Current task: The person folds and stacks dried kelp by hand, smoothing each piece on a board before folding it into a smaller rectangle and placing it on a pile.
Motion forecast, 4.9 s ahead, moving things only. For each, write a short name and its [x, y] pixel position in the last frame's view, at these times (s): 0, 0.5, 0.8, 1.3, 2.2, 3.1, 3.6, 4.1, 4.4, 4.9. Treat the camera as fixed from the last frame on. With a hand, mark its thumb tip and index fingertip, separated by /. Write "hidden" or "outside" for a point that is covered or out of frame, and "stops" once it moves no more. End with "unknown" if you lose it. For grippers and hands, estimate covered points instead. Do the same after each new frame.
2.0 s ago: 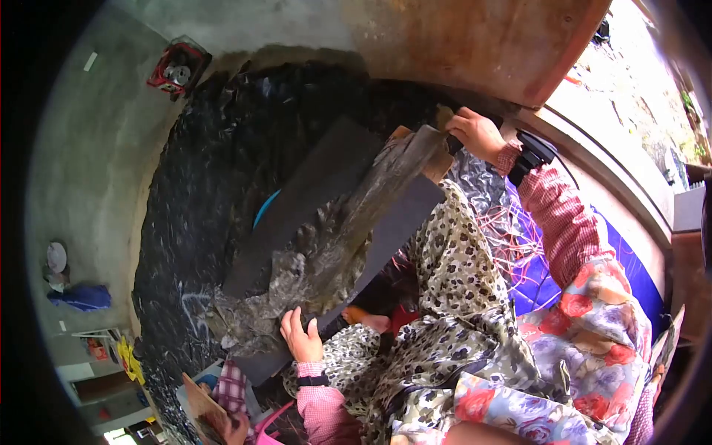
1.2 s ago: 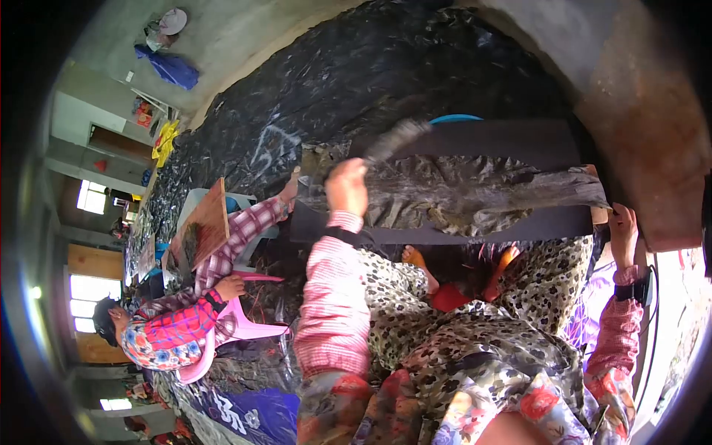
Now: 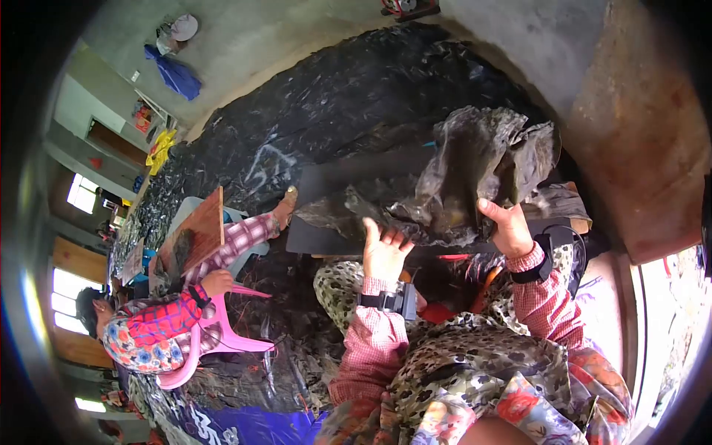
wide crinkled dried kelp sheet: [467, 178] [466, 217] [458, 222] [440, 210] [452, 231] [449, 231] [451, 234] [409, 220] [442, 235] [454, 225]
left hand: [367, 219]/[389, 220] [375, 213]/[398, 209] [370, 224]/[399, 215] [364, 228]/[371, 217] [411, 250]/[417, 233] [433, 257]/[434, 243] [419, 239]/[415, 224] [330, 231]/[344, 216] [337, 248]/[336, 235] [456, 242]/[456, 225]
right hand: [483, 202]/[483, 177] [493, 230]/[494, 207] [514, 203]/[507, 200] [532, 212]/[536, 212] [497, 202]/[499, 190] [473, 182]/[480, 191] [484, 188]/[476, 196] [487, 240]/[481, 223] [494, 196]/[500, 191] [474, 188]/[486, 185]

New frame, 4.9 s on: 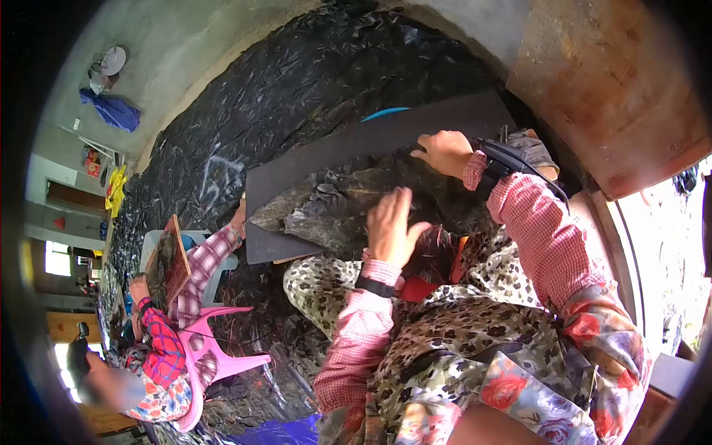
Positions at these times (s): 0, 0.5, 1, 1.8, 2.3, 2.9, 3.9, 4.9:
wide crinkled dried kelp sheet: [400, 200] [405, 192] [425, 184] [421, 178] [422, 188] [444, 181] [414, 195] [411, 176]
left hand: [406, 218]/[401, 200] [423, 218]/[416, 207] [437, 212]/[420, 182] stops
right hand: [415, 155]/[429, 149] [428, 159]/[443, 148] [507, 156]/[522, 148] [516, 159]/[513, 144] [520, 173]/[516, 169] [542, 144]/[532, 137] [521, 149]/[527, 142] [526, 128]/[532, 127]

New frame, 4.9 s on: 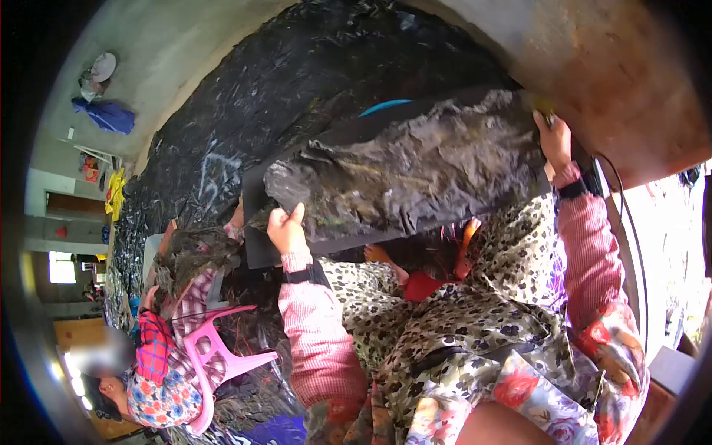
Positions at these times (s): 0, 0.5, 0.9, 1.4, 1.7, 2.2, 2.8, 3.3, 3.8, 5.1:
wide crinkled dried kelp sheet: [412, 167] [412, 183] [418, 166] [418, 163] [418, 163] [418, 163] [424, 157] [407, 168] [401, 176] [386, 185]
left hand: [304, 206]/[292, 217] [320, 209]/[314, 215] [314, 209]/[307, 216] [337, 199]/[320, 179] [341, 206]/[322, 190] [340, 205]/[321, 189] [467, 204]/[465, 173] [476, 210]/[469, 178] [475, 213]/[470, 180] [313, 228]/[273, 234]
right hand: [532, 115]/[538, 114] [412, 172]/[403, 148] [349, 201]/[347, 171] [351, 201]/[347, 169] [352, 203]/[348, 169] [465, 157]/[469, 136] [507, 188]/[499, 179] [429, 115]/[431, 109] [399, 121]/[427, 122] [392, 154]/[390, 138]

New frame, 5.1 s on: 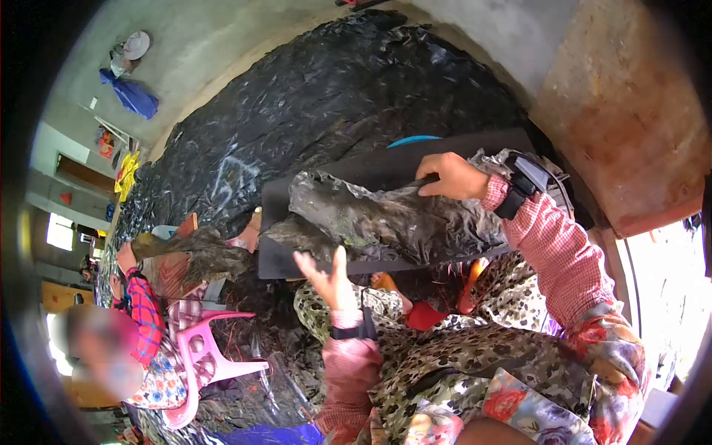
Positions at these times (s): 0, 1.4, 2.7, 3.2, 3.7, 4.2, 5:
wide crinkled dried kelp sheet: [406, 217] [403, 206] [405, 217] [404, 225] [414, 227] [414, 231] [437, 200]
left hand: [341, 249]/[301, 248] [353, 252]/[345, 244] [330, 245]/[326, 257] [323, 240]/[324, 229] [301, 238]/[317, 231] [310, 234]/[291, 232] [412, 225]/[394, 199]
right hand: [423, 192]/[422, 178] [414, 161]/[424, 157] [372, 182]/[396, 174] [365, 201]/[386, 188] [370, 204]/[388, 193] [368, 218]/[386, 207] [440, 220]/[442, 189]

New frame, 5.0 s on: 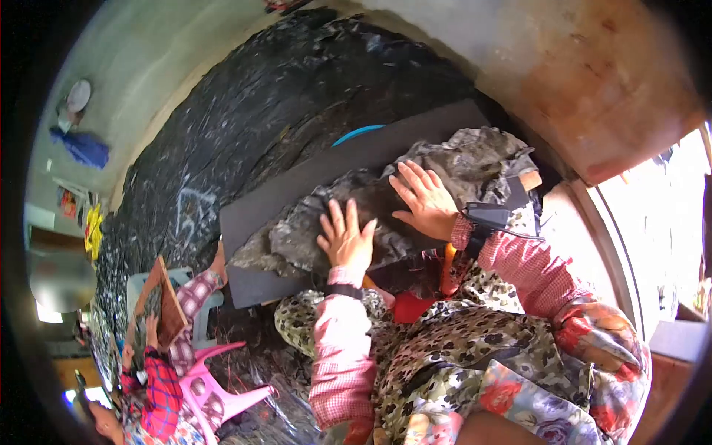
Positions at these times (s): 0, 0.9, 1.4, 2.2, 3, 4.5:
wide crinkled dried kelp sheet: [389, 200] [389, 200] [389, 200] [413, 187] [423, 185] [425, 180]
long tapered dried kelp sheet: [254, 254] [254, 254] [254, 254] [254, 254] [254, 254] [518, 160]
left hand: [372, 224]/[348, 201] [423, 213]/[399, 189] [428, 219]/[403, 191] [429, 218]/[404, 191] unknown
right hand: [399, 213]/[394, 181] [428, 193]/[430, 167] [487, 185]/[487, 171] [501, 154]/[498, 156] [514, 144]/[518, 152] [546, 138]/[539, 135]

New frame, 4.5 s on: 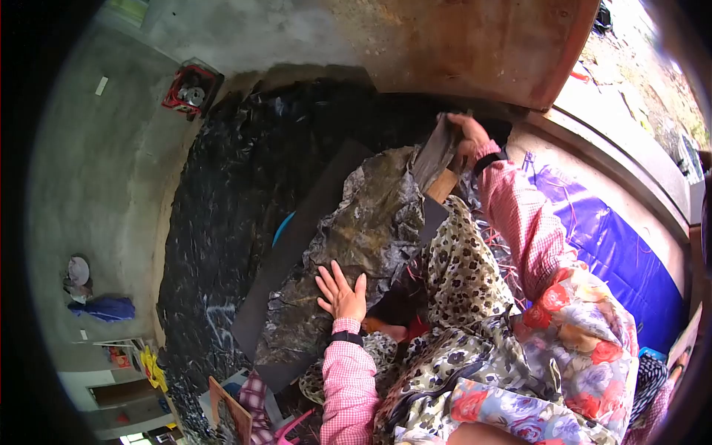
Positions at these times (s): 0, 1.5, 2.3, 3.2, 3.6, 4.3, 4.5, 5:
wide crinkled dried kelp sheet: [354, 234] [333, 222] [353, 274] [355, 281] [361, 290] [323, 273] [319, 270] [371, 281]
long tapered dried kelp sheet: [434, 156] [398, 186] [357, 219] [360, 229] [391, 244] [360, 229] [353, 231] [386, 221]
right hand: [449, 113]/[440, 115] [415, 199]/[416, 187] [389, 259]/[380, 249] [419, 220]/[415, 214] [367, 170]/[383, 175] [358, 200]/[355, 201] [365, 211]/[368, 209] [394, 154]/[404, 164]

